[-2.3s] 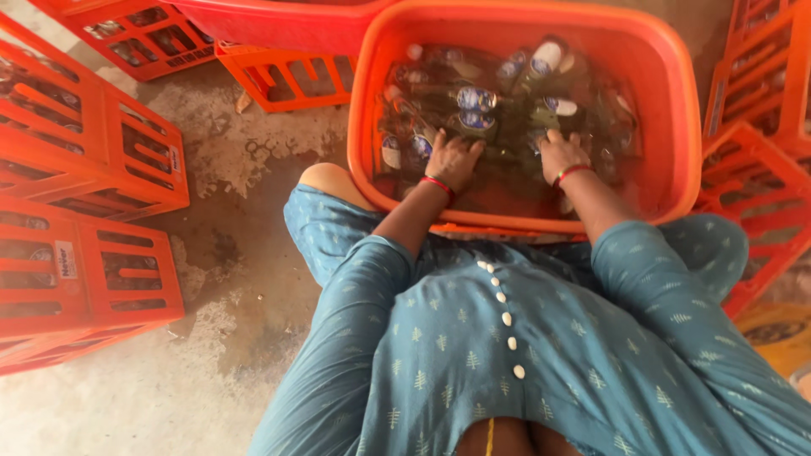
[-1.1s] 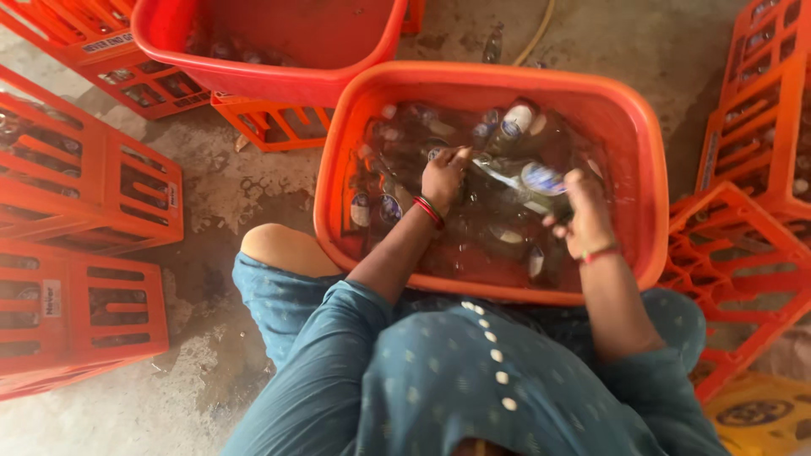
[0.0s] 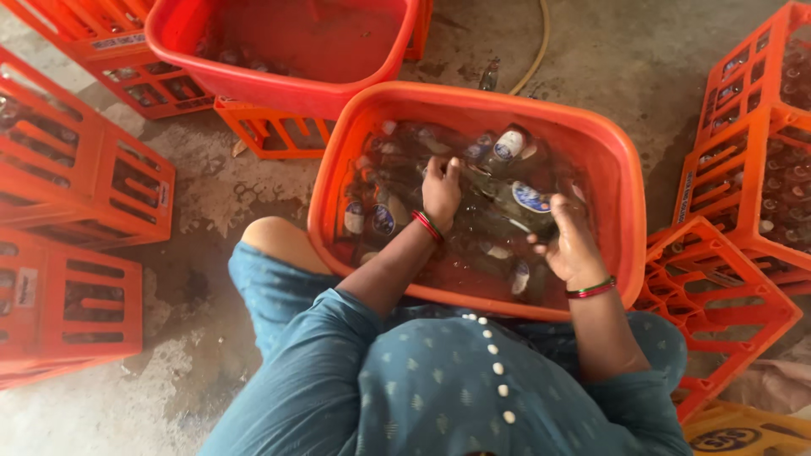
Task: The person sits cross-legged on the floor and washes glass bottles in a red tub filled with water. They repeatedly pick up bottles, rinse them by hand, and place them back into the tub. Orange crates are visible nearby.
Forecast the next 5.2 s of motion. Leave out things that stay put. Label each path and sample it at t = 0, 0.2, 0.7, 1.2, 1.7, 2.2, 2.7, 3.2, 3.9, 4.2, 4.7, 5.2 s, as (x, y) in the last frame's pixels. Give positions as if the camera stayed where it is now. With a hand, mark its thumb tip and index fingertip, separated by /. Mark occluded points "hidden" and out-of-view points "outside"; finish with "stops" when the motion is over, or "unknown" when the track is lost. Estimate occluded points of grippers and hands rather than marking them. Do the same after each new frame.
glass bottle with blue and white labels: (517, 200) (506, 208) (511, 205) (517, 214) (520, 211) (521, 200) (546, 203) (543, 196) (536, 189) (556, 196) (524, 198) (523, 202)
left hand: (461, 161)/(455, 166) (449, 162)/(447, 173) (466, 173)/(463, 174) (472, 175)/(464, 179) (477, 170)/(468, 170) (466, 167)/(466, 175) (488, 165)/(482, 172) (483, 164)/(481, 164) (476, 154)/(477, 156) (499, 166)/(495, 159) (457, 160)/(449, 160) (457, 176)/(461, 185)
right hand: (562, 200)/(557, 191) (542, 213)/(535, 205) (562, 204)/(552, 195) (581, 203)/(569, 198) (577, 203)/(561, 198) (567, 206)/(567, 193) (603, 193)/(576, 196) (604, 186)/(585, 177) (587, 202)/(563, 191) (598, 198)/(561, 200) (566, 195)/(547, 195) (559, 199)/(555, 199)

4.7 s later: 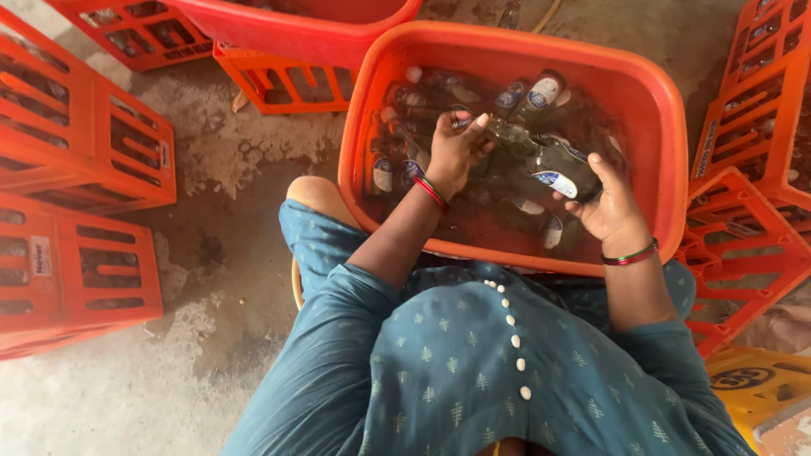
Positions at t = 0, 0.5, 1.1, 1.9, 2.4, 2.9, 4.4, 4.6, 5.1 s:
glass bottle with blue and white labels: (550, 161) (548, 165) (548, 163) (559, 159) (563, 156) (567, 155) stops
left hand: (477, 119)/(467, 119) (473, 136)/(476, 146) (473, 135)/(479, 145) (479, 134)/(486, 145) stops
right hand: (599, 158)/(574, 157) (593, 163)/(585, 162) (603, 157)/(591, 156) (615, 150)/(601, 148) (606, 159)/(612, 143) (611, 158)/(617, 140) (612, 153)/(620, 136) (613, 153)/(620, 135) (636, 137)/(622, 132)

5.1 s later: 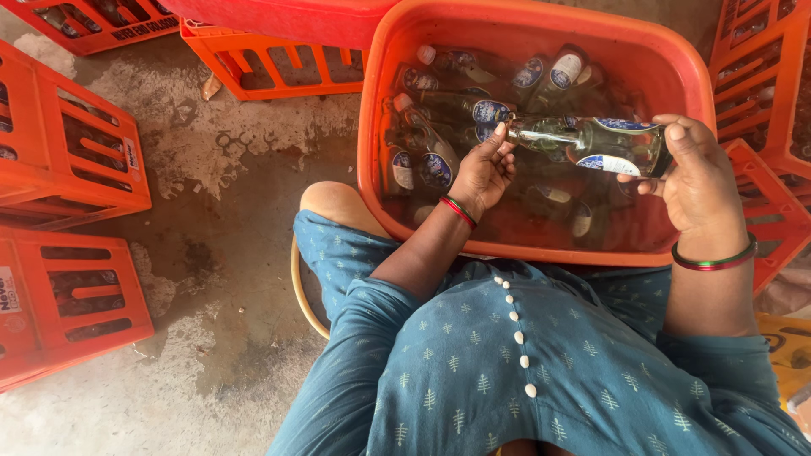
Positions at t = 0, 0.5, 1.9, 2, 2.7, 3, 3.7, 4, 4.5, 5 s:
glass bottle with blue and white labels: (596, 142) (600, 140) (560, 151) (563, 156) (570, 149) (576, 146) (579, 143) (580, 143) (583, 144) (571, 162)
left hand: (499, 126)/(507, 138) (503, 128)/(508, 137) (484, 122)/(492, 124) (483, 125)/(492, 127) (485, 126)/(495, 131) (487, 125)/(498, 134) (489, 126)/(499, 138) (490, 127)/(497, 142) (492, 128)/(494, 140) (517, 135)/(496, 122)
right hand: (680, 128)/(659, 121) (691, 123)/(666, 117) (610, 148)/(596, 146) (611, 150)/(608, 143) (619, 149)/(627, 130) (624, 147)/(632, 127) (629, 143)/(638, 121) (631, 145)/(640, 121) (633, 145)/(641, 122) (615, 151)/(599, 153)

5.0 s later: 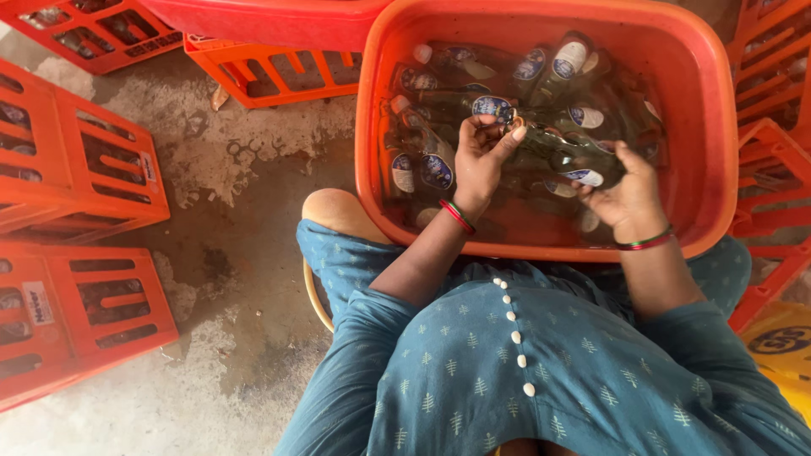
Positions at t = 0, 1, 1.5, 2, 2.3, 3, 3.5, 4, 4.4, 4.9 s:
glass bottle with blue and white labels: (573, 155) (572, 145) (574, 144) (573, 141) (574, 141) (557, 171) (545, 168) (539, 172) (579, 170) (581, 156)
left hand: (513, 131)/(493, 119) (489, 129)/(501, 129) (488, 129)/(500, 132) (486, 134)/(501, 129) (488, 132)/(500, 133) (499, 181)/(492, 160) (494, 180)/(477, 162) (492, 171)/(477, 160) (530, 149)/(520, 139) (556, 129)/(537, 115)
right hand: (621, 141)/(604, 143) (626, 130)/(629, 128) (631, 128)/(632, 124) (629, 128)/(635, 120) (627, 128)/(635, 119) (593, 159)/(589, 147) (579, 161)/(577, 158) (572, 164)/(569, 166) (597, 156)/(587, 149) (604, 142)/(584, 146)

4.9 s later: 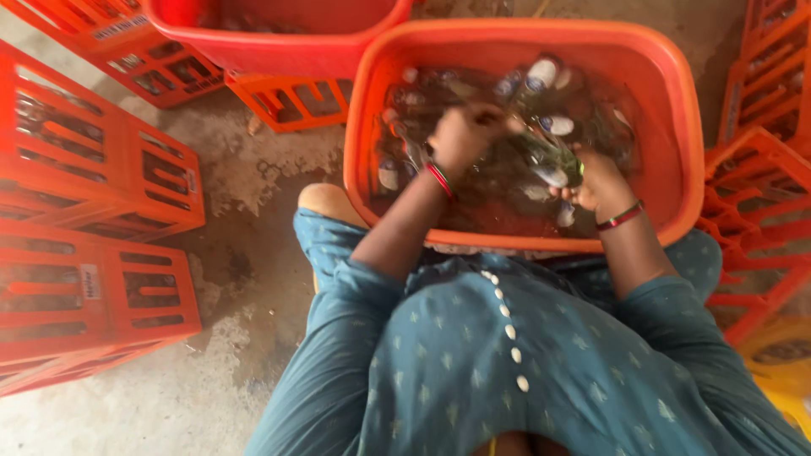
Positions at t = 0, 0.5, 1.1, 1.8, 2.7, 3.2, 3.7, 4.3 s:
glass bottle with blue and white labels: (545, 155) (537, 149) (536, 137) (536, 133) (532, 163) (546, 154) (729, 163) (703, 188)
left hand: (510, 126)/(497, 115) (462, 131)/(469, 144) (461, 135)/(469, 147) (467, 139)/(471, 145) (476, 122)/(487, 121) (562, 147)/(537, 86) (549, 147)/(558, 111) (443, 187)/(440, 149)
right hand: (572, 144)/(556, 149) (575, 132)/(583, 133) (574, 115)/(588, 110) (561, 108)/(592, 91) (563, 153)/(542, 169) (569, 130)/(571, 116) (748, 158)/(780, 158) (701, 176)/(719, 182)

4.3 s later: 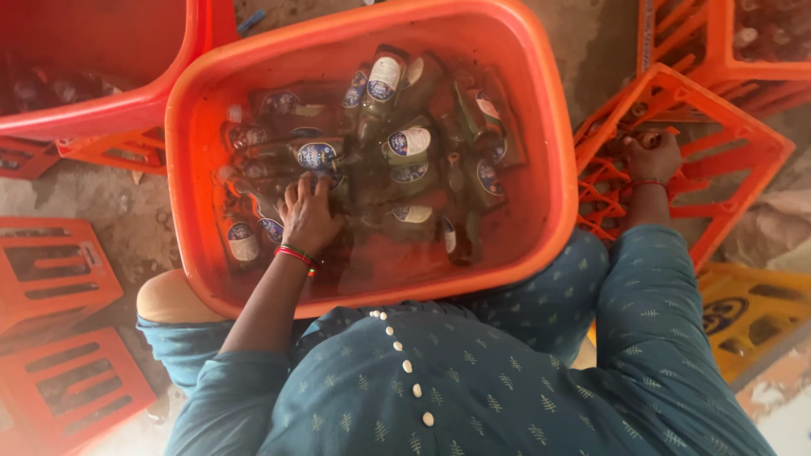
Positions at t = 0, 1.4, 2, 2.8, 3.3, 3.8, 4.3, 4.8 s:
glass bottle with blue and white labels: hidden (387, 199) (410, 161) (429, 147) (410, 158) (407, 150) (424, 139) (424, 137)
left hand: (342, 220)/(328, 180) (328, 177)/(302, 152) (345, 155)/(341, 146) (370, 111)/(360, 96) (354, 128)/(356, 119) (345, 118)/(340, 110) (341, 125)/(345, 122) (336, 116)/(344, 107)
right hand: (629, 132)/(649, 135) (424, 179)/(402, 182) (458, 149)/(443, 142) (488, 122)/(458, 135) (473, 127)/(457, 121) (462, 128)/(433, 137) (477, 126)/(451, 139) (481, 140)/(479, 122)

